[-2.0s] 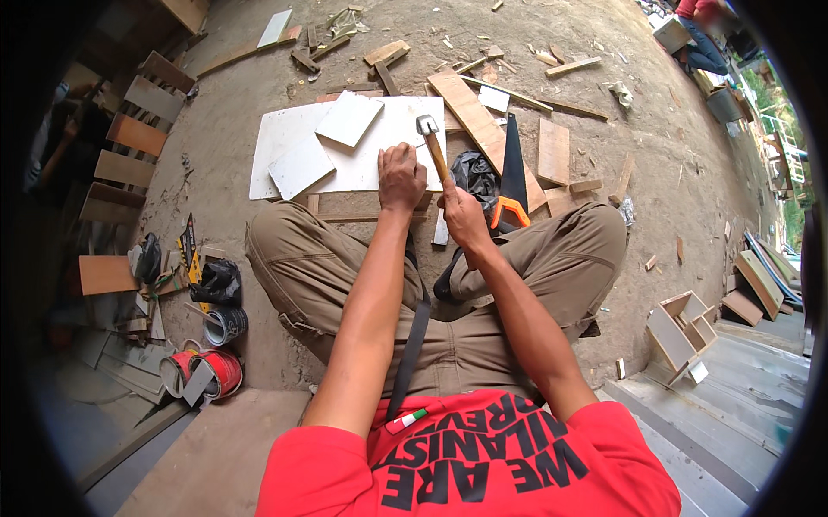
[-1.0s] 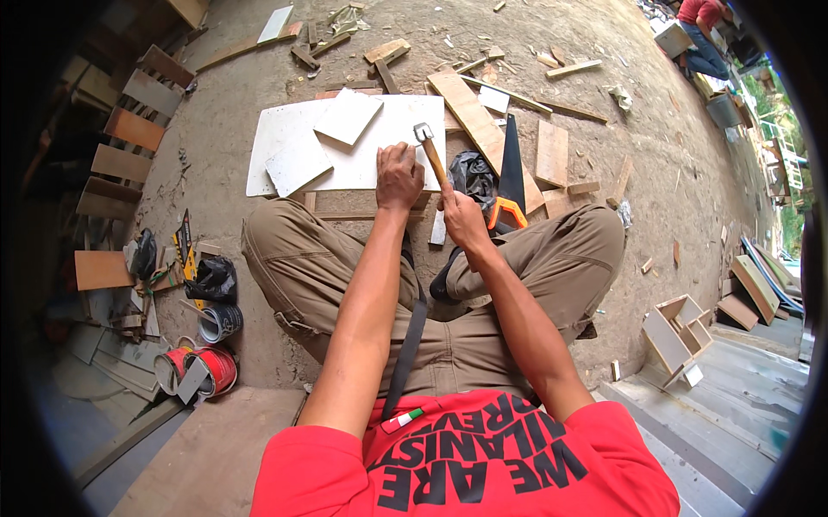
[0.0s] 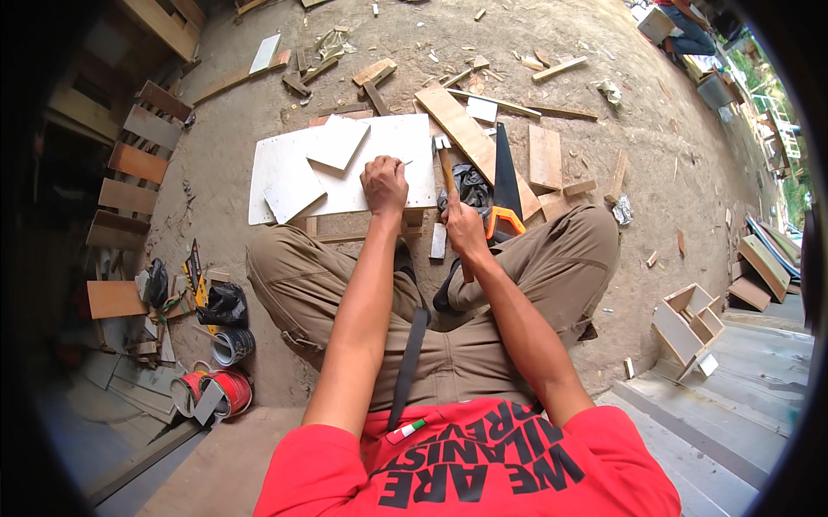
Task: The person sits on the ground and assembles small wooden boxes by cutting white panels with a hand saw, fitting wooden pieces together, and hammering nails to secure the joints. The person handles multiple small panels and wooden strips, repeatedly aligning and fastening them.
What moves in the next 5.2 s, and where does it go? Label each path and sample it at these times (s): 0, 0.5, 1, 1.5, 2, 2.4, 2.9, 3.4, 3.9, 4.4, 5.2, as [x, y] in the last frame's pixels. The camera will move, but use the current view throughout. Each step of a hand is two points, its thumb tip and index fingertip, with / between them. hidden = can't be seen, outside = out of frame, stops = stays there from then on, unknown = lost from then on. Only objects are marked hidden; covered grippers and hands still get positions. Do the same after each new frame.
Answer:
claw hammer with wooden handle: [450, 185] [416, 171] [370, 165] stops
small white wooden panel: [294, 193] [294, 193] [294, 193] [283, 199] [298, 198] [298, 200] [312, 194] [353, 259] [359, 258] [368, 257] [317, 208]
small white wooden panel: [338, 142] [338, 142] [338, 142] [338, 142] [338, 142] [347, 142] [323, 154] [337, 170] [334, 179] [340, 188] [340, 140]
small metal nail: [408, 163] [367, 152] [358, 173] [390, 167] [391, 169] [383, 167] [372, 166] [361, 165] [347, 177] [358, 186] [369, 134]
left hand: [400, 166]/[396, 163] [362, 159]/[362, 164] [349, 167]/[358, 177] [347, 201]/[303, 155] [365, 174]/[305, 153] [362, 173]/[312, 150] [343, 188]/[292, 162] [360, 200]/[309, 173] [332, 244]/[317, 255] [368, 252]/[333, 244] [306, 220]/[306, 204]
right hand: [452, 192]/[446, 220] [421, 184]/[431, 188] [367, 169]/[369, 170] [392, 169]/[392, 172] [394, 169]/[394, 173] [404, 159]/[404, 163] [357, 152]/[353, 156] [366, 166]/[364, 169] [354, 180]/[357, 181] [363, 188]/[363, 189] [371, 141]/[367, 143]

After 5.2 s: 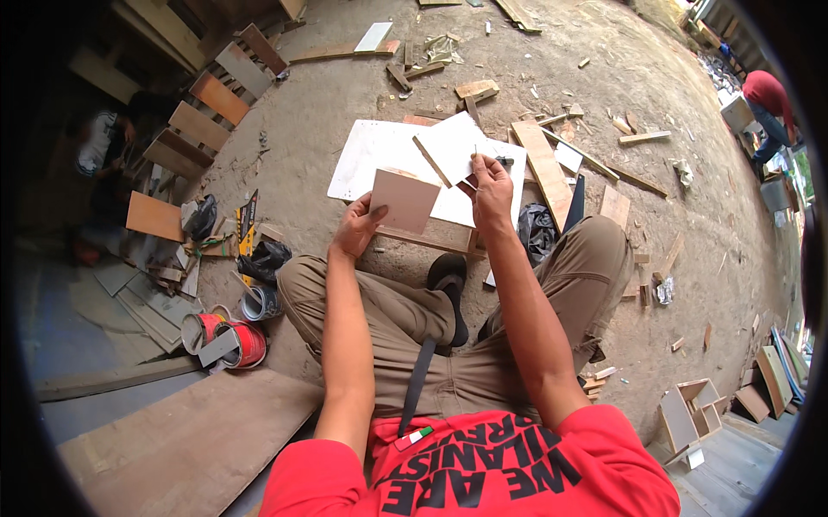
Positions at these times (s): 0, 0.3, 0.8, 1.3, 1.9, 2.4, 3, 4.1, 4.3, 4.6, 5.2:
small white wooden panel: [404, 202] [419, 185] [421, 189] [435, 168] [439, 178] stops
small white wooden panel: [453, 147] [457, 149] [450, 174] [478, 153] [470, 153] [468, 153] [464, 155] stops
small metal nail: [475, 150] [482, 154] [457, 173] [492, 156] [483, 157] [480, 157] [476, 159] [477, 157] [476, 156] [475, 156] [500, 138]
left hand: [390, 209]/[393, 194] [418, 195]/[410, 176] [420, 174]/[406, 153] [473, 192]/[415, 140] [477, 206]/[418, 143] [479, 202]/[417, 142] [471, 197]/[419, 144] [473, 204]/[416, 145] [474, 202]/[415, 144] [474, 195]/[416, 147] [475, 194]/[418, 146]
right hand: [475, 157]/[470, 158] [481, 161]/[475, 161] [461, 177]/[457, 178] [496, 164]/[492, 165] [487, 164]/[480, 165] [483, 163]/[482, 165] [480, 167]/[477, 168] [482, 164]/[480, 165] [481, 164]/[479, 165] [480, 164]/[477, 166] [512, 146]/[508, 145]

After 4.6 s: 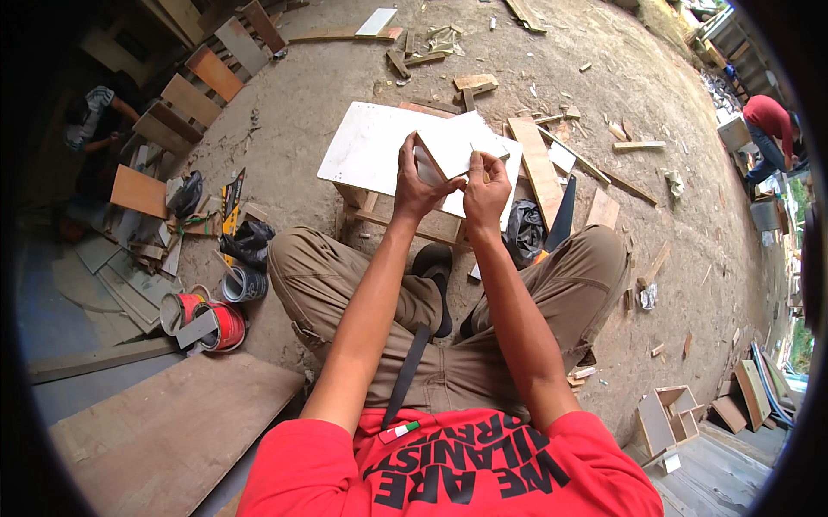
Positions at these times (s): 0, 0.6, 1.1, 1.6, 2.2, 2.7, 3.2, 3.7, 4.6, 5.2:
small white wooden panel: [428, 167] [429, 165] [430, 166] [428, 169] [429, 165] [432, 169] [439, 185] stops
small metal nail: [472, 147] [501, 131] hidden hidden hidden hidden hidden hidden hidden [438, 152]
left hand: [468, 186]/[412, 133] [469, 185]/[415, 132] [466, 182]/[413, 134] [465, 183]/[413, 135] [468, 186]/[416, 132] [460, 187]/[414, 137] [430, 125]/[438, 136] [425, 131]/[432, 128] [423, 130]/[433, 137] [426, 133]/[432, 138]
right hand: [477, 155]/[473, 157] [513, 139]/[508, 138] [540, 133]/[543, 117] [515, 135]/[507, 152] [479, 141]/[482, 158] [482, 140]/[484, 160] [481, 143]/[482, 159] [496, 152]/[493, 175] [477, 144]/[472, 148] [446, 150]/[444, 141]

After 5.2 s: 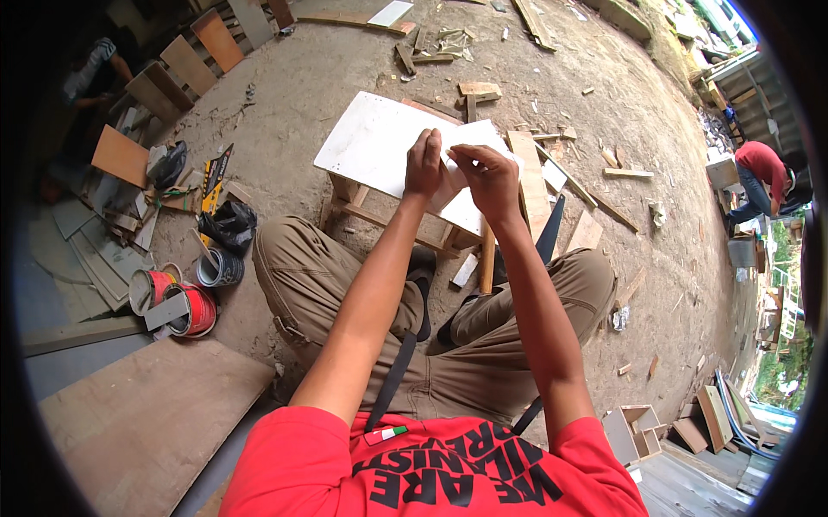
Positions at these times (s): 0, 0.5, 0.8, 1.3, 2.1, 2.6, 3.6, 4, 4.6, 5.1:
claw hammer with wooden handle: [488, 246] [488, 246] [488, 246] [488, 246] [488, 246] [488, 246] [488, 246] [488, 246] [503, 215] [563, 182]
left hand: [437, 136]/[440, 141] [436, 134]/[442, 141] [436, 137]/[439, 142] [430, 137]/[429, 127] [449, 166]/[445, 157] stops
right hand: [458, 157]/[457, 148] [459, 159]/[456, 151] [456, 162]/[452, 153] [455, 164]/[451, 154] [453, 165]/[449, 152] [455, 165]/[451, 152] [449, 161]/[448, 150] [453, 159]/[456, 144] [490, 222]/[506, 227] [553, 194]/[532, 208]

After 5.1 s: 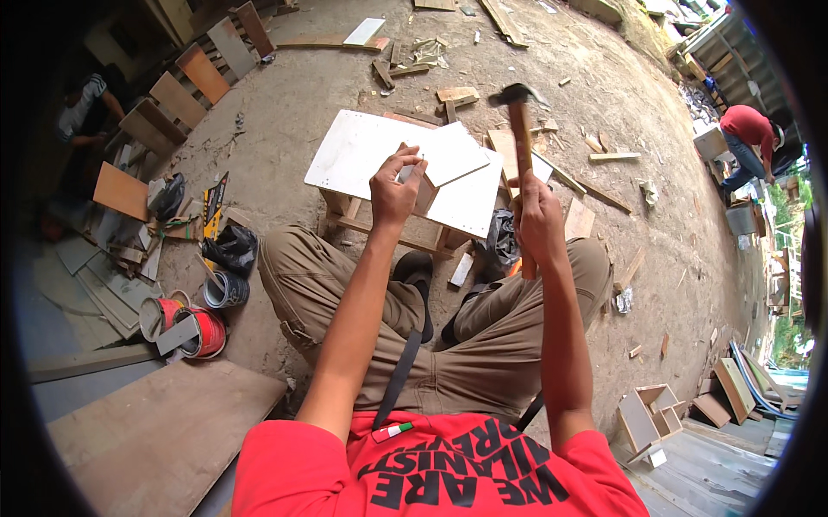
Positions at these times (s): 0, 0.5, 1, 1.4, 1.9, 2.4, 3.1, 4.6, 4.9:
claw hammer with wooden handle: [524, 162] [467, 177] [462, 185] [468, 174] [469, 174] [514, 175] [502, 171] [506, 163] [506, 163]
small white wooden panel: [423, 193] [423, 194] [423, 195] [424, 195] [422, 195] [423, 196] [412, 178] [416, 173] [418, 172]
left hand: [424, 163]/[422, 160] [423, 165]/[422, 161] [422, 165]/[420, 160] [423, 164]/[421, 160] [423, 166]/[420, 161] [423, 169]/[418, 164] [451, 206]/[397, 140] [453, 204]/[399, 138] [453, 195]/[405, 137]
right hand: [527, 179]/[510, 196] [487, 205]/[489, 218] [482, 206]/[487, 220] [483, 204]/[487, 218] [484, 201]/[487, 218] [483, 158]/[498, 169] [476, 161]/[483, 168] stops

